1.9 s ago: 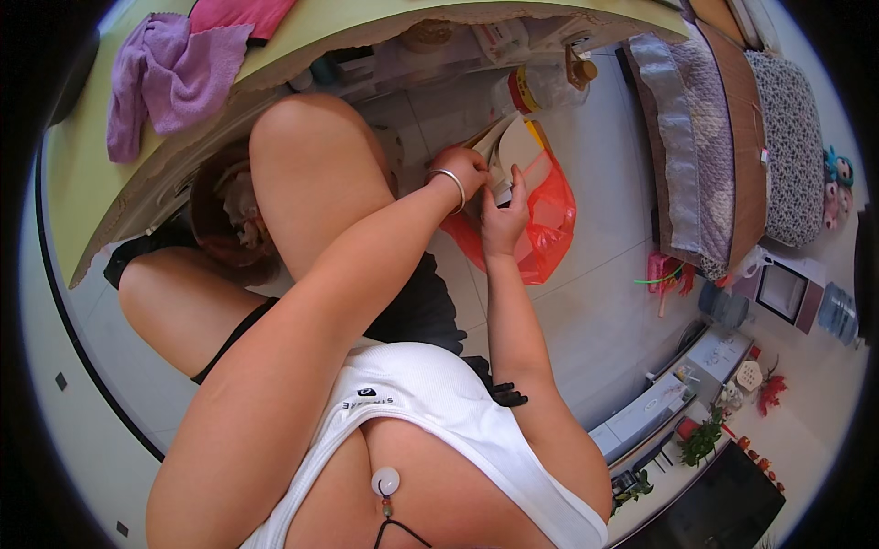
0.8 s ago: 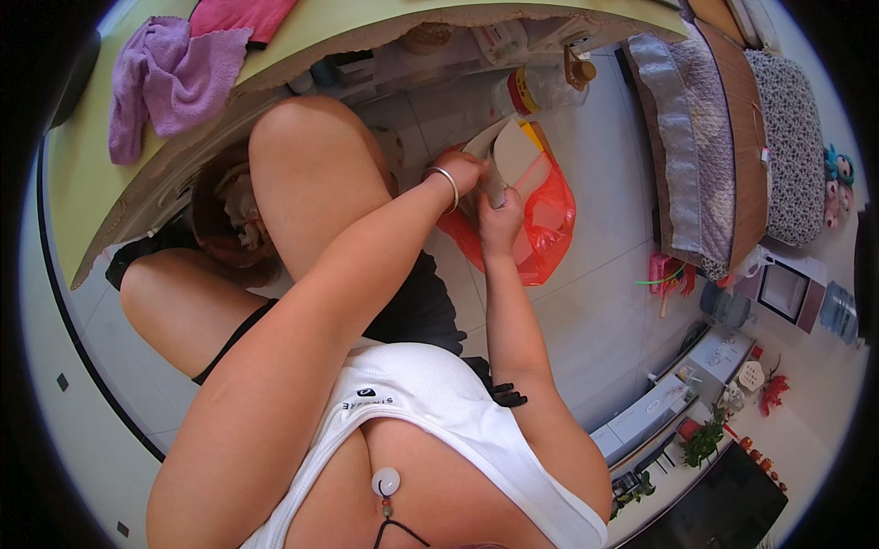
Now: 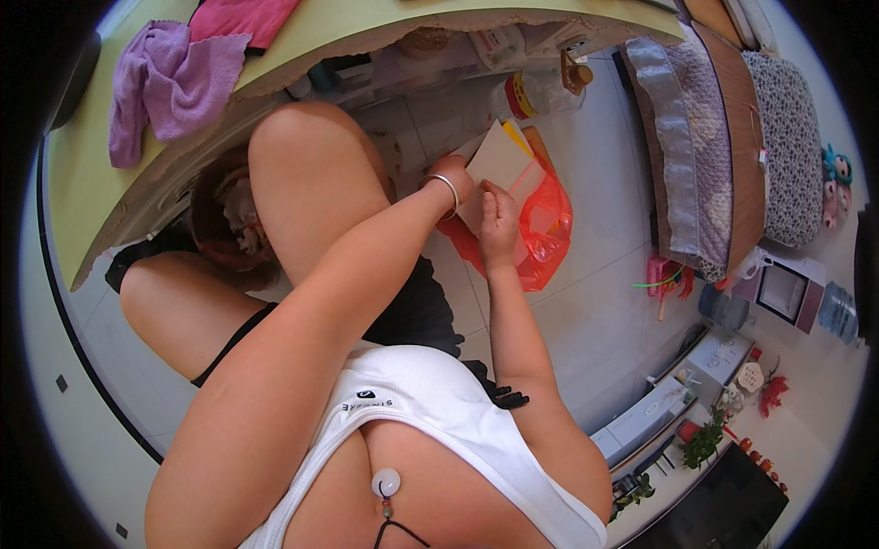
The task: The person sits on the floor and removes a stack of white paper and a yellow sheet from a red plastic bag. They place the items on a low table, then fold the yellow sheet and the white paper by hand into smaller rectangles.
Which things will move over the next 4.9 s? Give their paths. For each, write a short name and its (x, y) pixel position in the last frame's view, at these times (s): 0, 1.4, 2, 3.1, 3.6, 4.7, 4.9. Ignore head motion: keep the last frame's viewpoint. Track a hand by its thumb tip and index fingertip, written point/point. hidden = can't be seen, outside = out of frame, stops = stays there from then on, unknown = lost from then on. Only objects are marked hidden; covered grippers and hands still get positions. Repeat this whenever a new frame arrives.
gold foil sheets: (516, 137) (500, 162) (501, 170) (488, 158) (489, 157) (492, 173) (487, 164)
white paper sheet: (500, 167) (510, 189) (535, 199) (501, 188) (494, 190) (507, 193) (503, 185)
left hand: (464, 179)/(460, 172) (479, 192)/(469, 177) (467, 181)/(480, 168) (457, 188)/(466, 178) (453, 181)/(461, 170) (456, 188)/(470, 177) (458, 188)/(466, 178)
right hand: (483, 197)/(486, 187) (526, 185)/(519, 181) (574, 209)/(558, 194) (509, 188)/(506, 191) (503, 195)/(508, 198) (527, 193)/(543, 173) (525, 183)/(539, 164)

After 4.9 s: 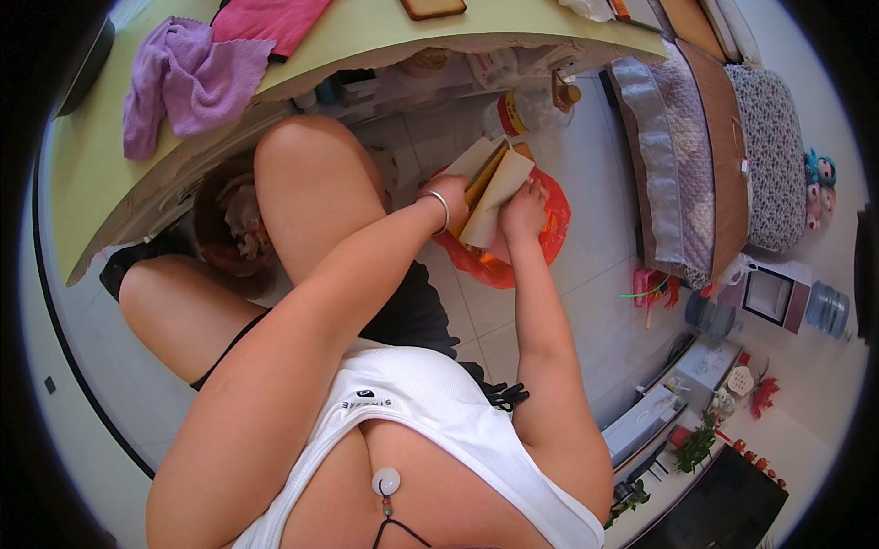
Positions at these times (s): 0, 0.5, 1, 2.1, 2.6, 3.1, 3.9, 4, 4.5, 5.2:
gold foil sheets: (482, 178) (486, 173) (484, 184) (484, 171) (486, 177) (489, 145) (485, 159) (486, 159) (498, 146) (488, 143)
white paper sheet: (496, 199) (497, 193) (503, 203) (499, 204) (512, 207) (486, 201) (489, 208) (490, 208) (491, 205) (487, 199)
left hand: (454, 201)/(462, 191) (463, 184)/(467, 172) (453, 185)/(461, 174) (452, 177)/(453, 170) (463, 182)/(461, 174) (446, 180)/(443, 168) (462, 192)/(462, 172) (465, 193)/(464, 173) (456, 189)/(457, 178) (441, 179)/(436, 177)
right hand: (517, 197)/(530, 179) (494, 217)/(504, 195) (493, 238)/(515, 204) (531, 210)/(534, 190) (518, 213)/(524, 198) (507, 263)/(508, 259) (501, 256)/(505, 254) (504, 254)/(508, 252) stops

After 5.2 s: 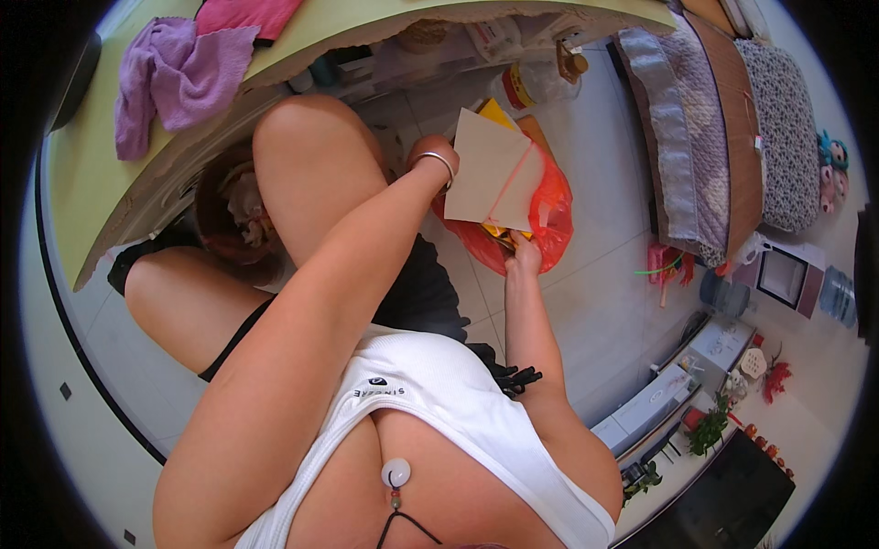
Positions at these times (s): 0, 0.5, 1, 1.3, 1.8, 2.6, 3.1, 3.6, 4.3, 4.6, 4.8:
gold foil sheets: (493, 115) (495, 119) (507, 117) (481, 137) (489, 137) (493, 137) (486, 133) (493, 131) (536, 169) (519, 144) (483, 142)
white paper sheet: (494, 173) (500, 178) (507, 178) (507, 188) (517, 180) (514, 177) (515, 173) (517, 160) (526, 198) (522, 181) (517, 178)
stack of white-backed foil paper: hidden hidden hidden hidden hidden hidden hidden hidden (472, 153) (464, 147) (465, 190)
left hand: (445, 154)/(441, 153) (452, 160)/(452, 153) (455, 157)/(458, 148) (453, 158)/(454, 145) (476, 159)/(476, 149) (473, 158)/(471, 149) (455, 149)/(456, 137) (467, 151)/(465, 138) (502, 201)/(497, 193) (490, 176)/(485, 166) (476, 150)/(469, 139)
right hand: (513, 228)/(520, 222) (524, 227)/(531, 221) (537, 221)/(544, 220) (525, 245)/(524, 242) (502, 221)/(538, 200) (480, 222)/(518, 190) (479, 224)/(516, 188) (493, 181)/(518, 164) (507, 188)/(513, 176) (519, 192)/(521, 187) (470, 229)/(469, 219)

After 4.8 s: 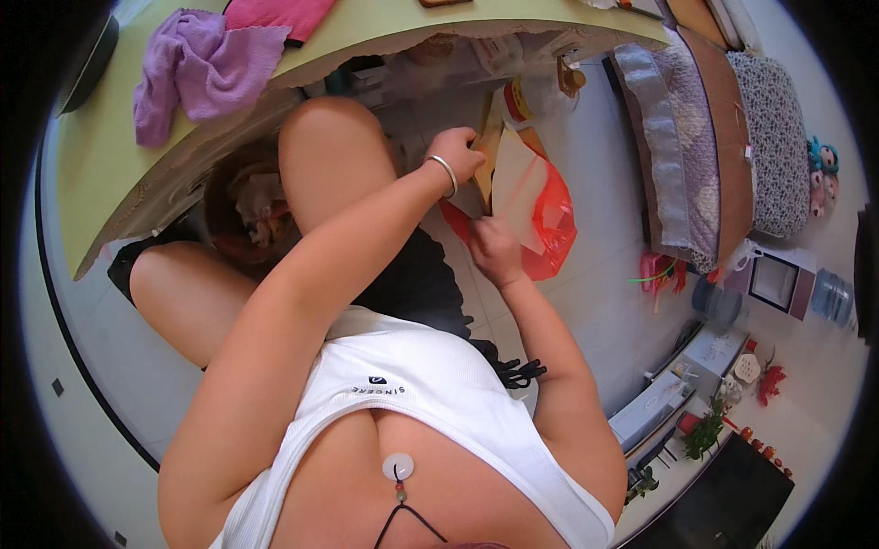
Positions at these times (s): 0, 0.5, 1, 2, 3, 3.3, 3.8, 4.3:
gold foil sheets: (488, 151) (524, 158) (518, 172) (499, 145) (484, 132) (476, 137) (471, 141) (468, 143)
white paper sheet: (519, 185) (531, 208) (533, 208) (527, 200) (522, 188) (523, 188) (513, 177) (515, 180)
stack of white-backed foil paper: (470, 196) (455, 155) (456, 148) (483, 195) (477, 200) (477, 203) stops
left hand: (481, 158)/(475, 148) (511, 193)/(503, 185) (508, 178)/(506, 159) (497, 159)/(495, 157) (479, 151)/(476, 145) (475, 152)/(470, 150) (461, 153)/(455, 148) (461, 153)/(452, 149)
right hand: (475, 233)/(474, 224) (449, 220)/(457, 196) (451, 211)/(463, 190) (486, 252)/(490, 230) (496, 248)/(500, 234) (497, 247)/(505, 230) stops

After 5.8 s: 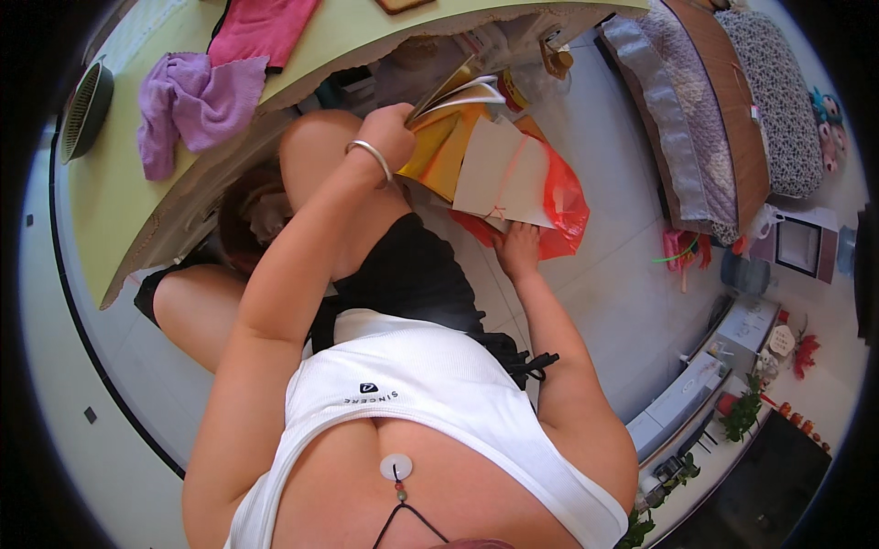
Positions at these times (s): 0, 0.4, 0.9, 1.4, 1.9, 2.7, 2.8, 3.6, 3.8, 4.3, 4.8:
red plastic bag: (560, 220) (564, 219) (460, 236) (460, 236) (460, 236) (460, 236) (460, 236) (460, 236) (460, 236) (460, 236) (535, 227)
gold foil sheets: (442, 135) (374, 131) (275, 199) (222, 235) (187, 270) (172, 301) (172, 300) (163, 310) (162, 307) (176, 297) (166, 296)
white paper sheet: (504, 174) (507, 178) (507, 173) (537, 176) (563, 210) (227, 212) (224, 217) (277, 198) (287, 196) (264, 233) (264, 233)
left hand: (408, 133)/(415, 119) (316, 158)/(324, 128) (221, 263)/(222, 236) (192, 303)/(186, 288) (176, 342)/(165, 322) (180, 360)/(169, 349) (180, 359)/(169, 348) (182, 372)/(171, 358) (179, 370)/(168, 356) (187, 370)/(181, 355) (180, 374)/(176, 357)
right hand: (494, 236)/(517, 216) (496, 241)/(517, 228) (532, 210)/(522, 212) (557, 205)/(552, 212) (598, 202)/(585, 184) (283, 255)/(277, 254) (282, 254)/(276, 252) (291, 235)/(287, 229) (300, 231)/(288, 231) (268, 175)/(261, 165) (534, 197)/(535, 195)

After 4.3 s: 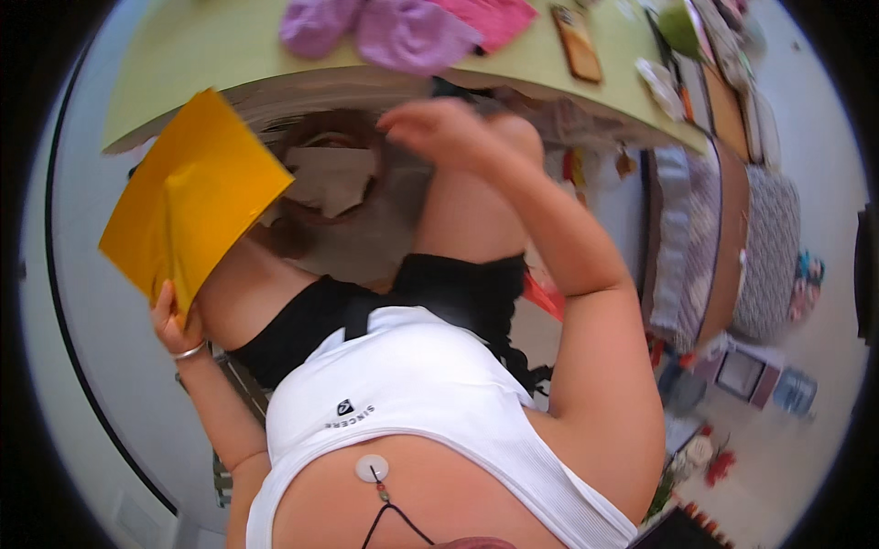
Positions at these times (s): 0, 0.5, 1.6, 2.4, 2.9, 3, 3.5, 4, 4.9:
red plastic bag: (541, 292) (557, 289) stops
gold foil sheets: (192, 199) (176, 191) (186, 190) stops
right hand: (403, 135)/(394, 121) (563, 265)/(563, 263) (547, 237)/(544, 237) (541, 238)/(535, 227) (541, 238)/(535, 231) (541, 237)/(535, 231) (541, 236)/(533, 228) (542, 238)/(533, 234) (548, 225)/(542, 222)

